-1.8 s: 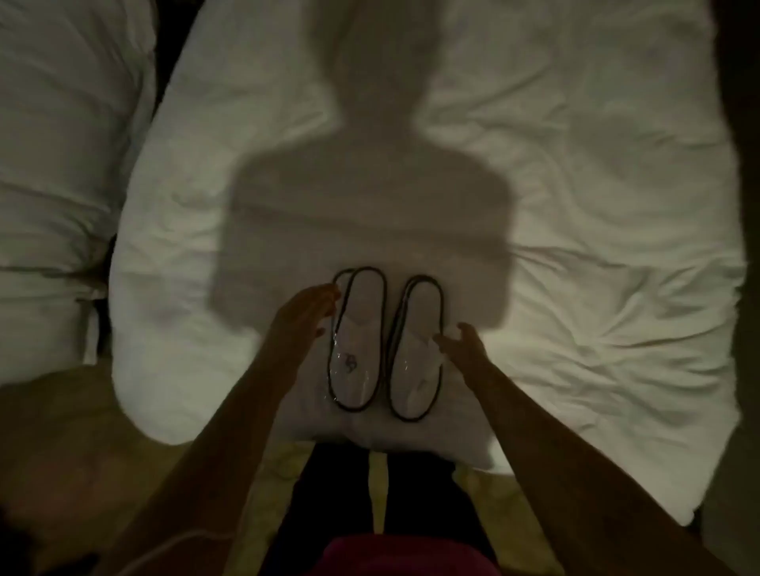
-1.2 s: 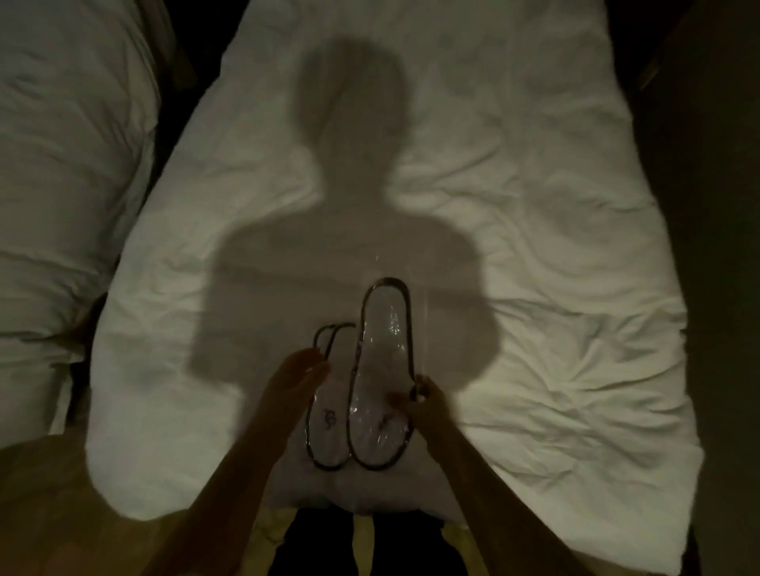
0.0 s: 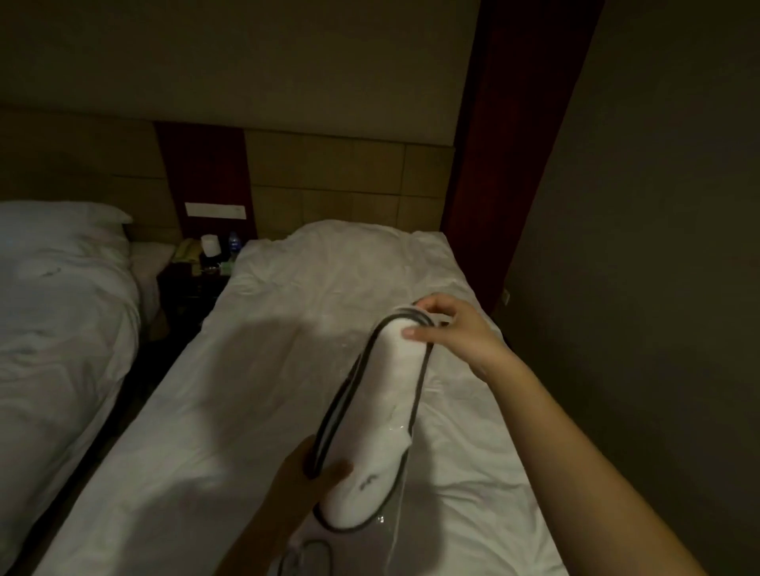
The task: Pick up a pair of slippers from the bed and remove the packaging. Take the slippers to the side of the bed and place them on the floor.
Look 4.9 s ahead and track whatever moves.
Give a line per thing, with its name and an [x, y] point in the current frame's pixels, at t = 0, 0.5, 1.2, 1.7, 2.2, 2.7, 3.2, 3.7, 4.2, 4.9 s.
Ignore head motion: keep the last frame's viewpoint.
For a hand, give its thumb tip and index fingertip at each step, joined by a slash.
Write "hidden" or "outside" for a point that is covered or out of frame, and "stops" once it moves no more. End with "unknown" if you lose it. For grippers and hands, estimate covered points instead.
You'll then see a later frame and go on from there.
white slipper with dark trim and creased flap: [378, 422] [380, 375] [432, 363] [406, 369] [399, 309] [355, 277] [477, 280] [639, 334] hidden outside
white slipper with dark trim: [368, 418] [374, 373] [427, 361] [401, 369] [413, 301] [478, 255] [374, 259] [492, 297] outside outside
clear plastic wrapper: [365, 466] [364, 441] [347, 499] hidden hidden hidden hidden hidden hidden hidden
left hand: [357, 465]/[338, 439] [347, 441]/[345, 434] [324, 462]/[318, 474] [404, 361]/[391, 346] [386, 294]/[392, 292] [338, 256]/[342, 226] [348, 254]/[367, 242] [467, 281]/[482, 276] outside outside
right hand: [400, 336]/[408, 317] [398, 292]/[400, 286] [456, 274]/[464, 264] [431, 271]/[434, 266] [438, 275]/[411, 274] [514, 229]/[488, 227] [493, 261]/[491, 241] [639, 322]/[667, 275] unknown

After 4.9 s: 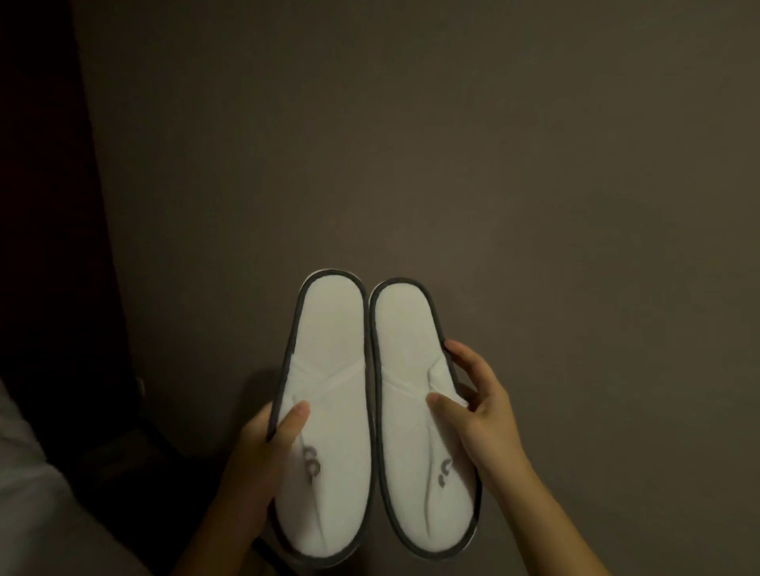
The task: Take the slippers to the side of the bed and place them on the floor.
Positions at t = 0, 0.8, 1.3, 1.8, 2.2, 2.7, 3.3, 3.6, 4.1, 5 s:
white slipper with dark trim and creased flap: [420, 418] [276, 486] outside outside outside outside outside outside hidden hidden
white slipper with dark trim: [323, 418] [230, 525] outside outside outside outside outside outside hidden hidden
left hand: [305, 405]/[315, 403] [211, 538]/[220, 535] unknown
right hand: [431, 395]/[445, 342] [276, 485]/[270, 459] outside outside outside outside outside outside [232, 403]/[231, 404] [151, 96]/[147, 94]

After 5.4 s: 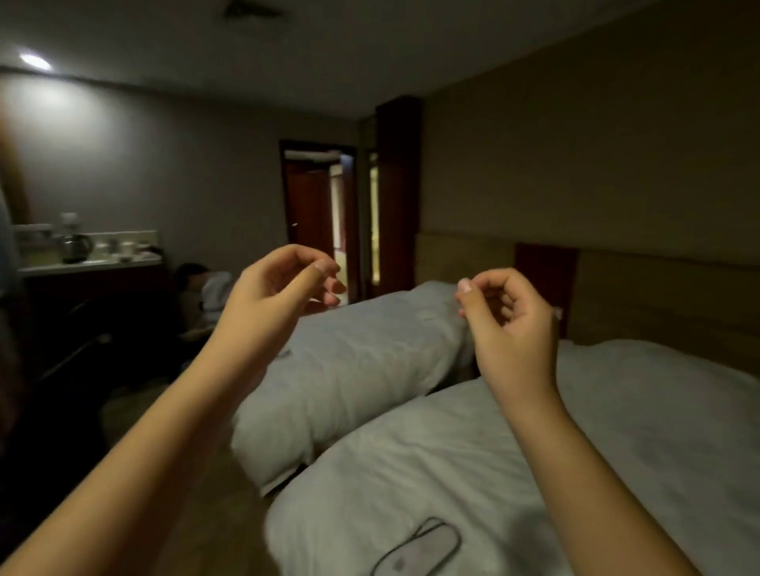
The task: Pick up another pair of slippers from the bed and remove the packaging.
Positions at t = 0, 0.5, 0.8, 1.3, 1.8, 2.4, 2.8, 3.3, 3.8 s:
white slipper with dark trim and logo: [419, 553] [419, 553] [419, 553] [407, 561] [402, 487] [411, 452] [415, 442] [421, 426] [489, 377]
white slipper with dark trim and logo: [414, 547] [414, 547] [414, 547] [403, 555] [399, 483] [411, 447] [414, 438] [419, 421] [485, 370]
clear plastic wrapper: [418, 553] [418, 553] [418, 553] [406, 560] [401, 486] [412, 442] [418, 439] [422, 424] [427, 436]
left hand: [329, 260]/[342, 270] [362, 381]/[369, 385] [381, 452]/[385, 454] [374, 498]/[374, 503] [397, 476]/[401, 480] [402, 440]/[413, 440] [407, 435]/[416, 433] [404, 428]/[416, 427] [410, 429]/[417, 432]
right hand: [460, 281]/[463, 292] [417, 389]/[418, 396] [424, 469]/[423, 470] [392, 558]/outside [422, 492]/[436, 494] [462, 407]/[461, 403] [461, 409]/[467, 408] [453, 383]/[458, 389] [505, 351]/[507, 349]

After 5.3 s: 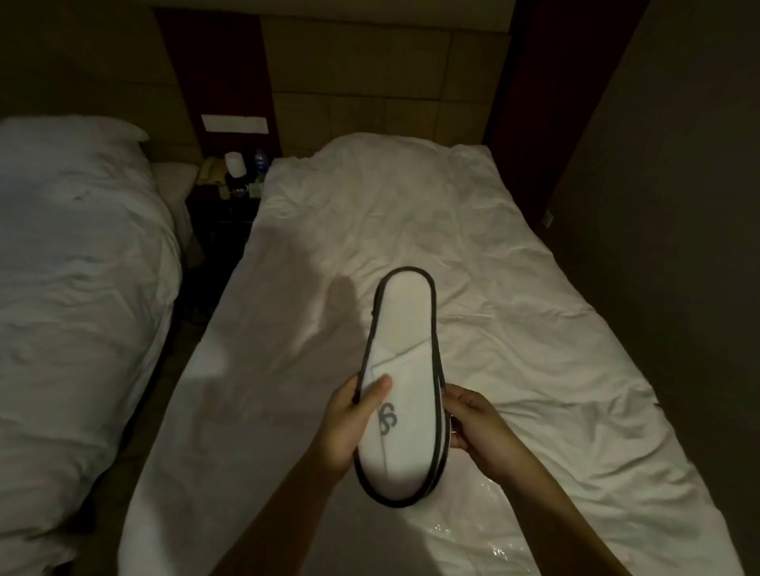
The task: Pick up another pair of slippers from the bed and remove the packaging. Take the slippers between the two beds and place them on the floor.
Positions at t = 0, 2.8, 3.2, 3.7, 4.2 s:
white slipper with dark trim and logo: [400, 386] outside outside stops
white slipper with dark trim and logo: [410, 390] outside outside stops
left hand: [393, 382]/[396, 375] outside outside outside outside
right hand: [432, 385]/[415, 397] outside outside outside outside

